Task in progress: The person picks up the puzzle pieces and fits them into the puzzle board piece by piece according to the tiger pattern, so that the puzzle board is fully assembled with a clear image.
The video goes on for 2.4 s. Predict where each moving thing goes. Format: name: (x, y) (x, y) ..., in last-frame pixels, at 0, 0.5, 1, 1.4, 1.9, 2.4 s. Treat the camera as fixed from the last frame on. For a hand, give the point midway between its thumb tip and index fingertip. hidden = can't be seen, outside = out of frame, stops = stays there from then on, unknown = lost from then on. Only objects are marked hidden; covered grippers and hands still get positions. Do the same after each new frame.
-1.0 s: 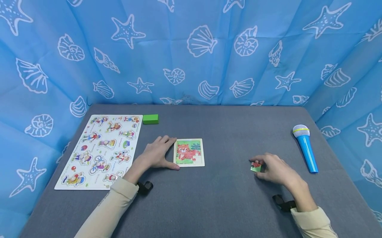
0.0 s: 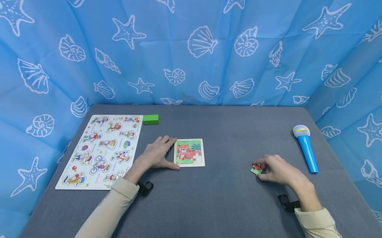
small red and green tiger puzzle piece: (257, 169) (251, 164) (226, 155) (204, 156) (196, 157) (196, 159)
right hand: (258, 171) (253, 167) (229, 157) (207, 158) (198, 160) (199, 162)

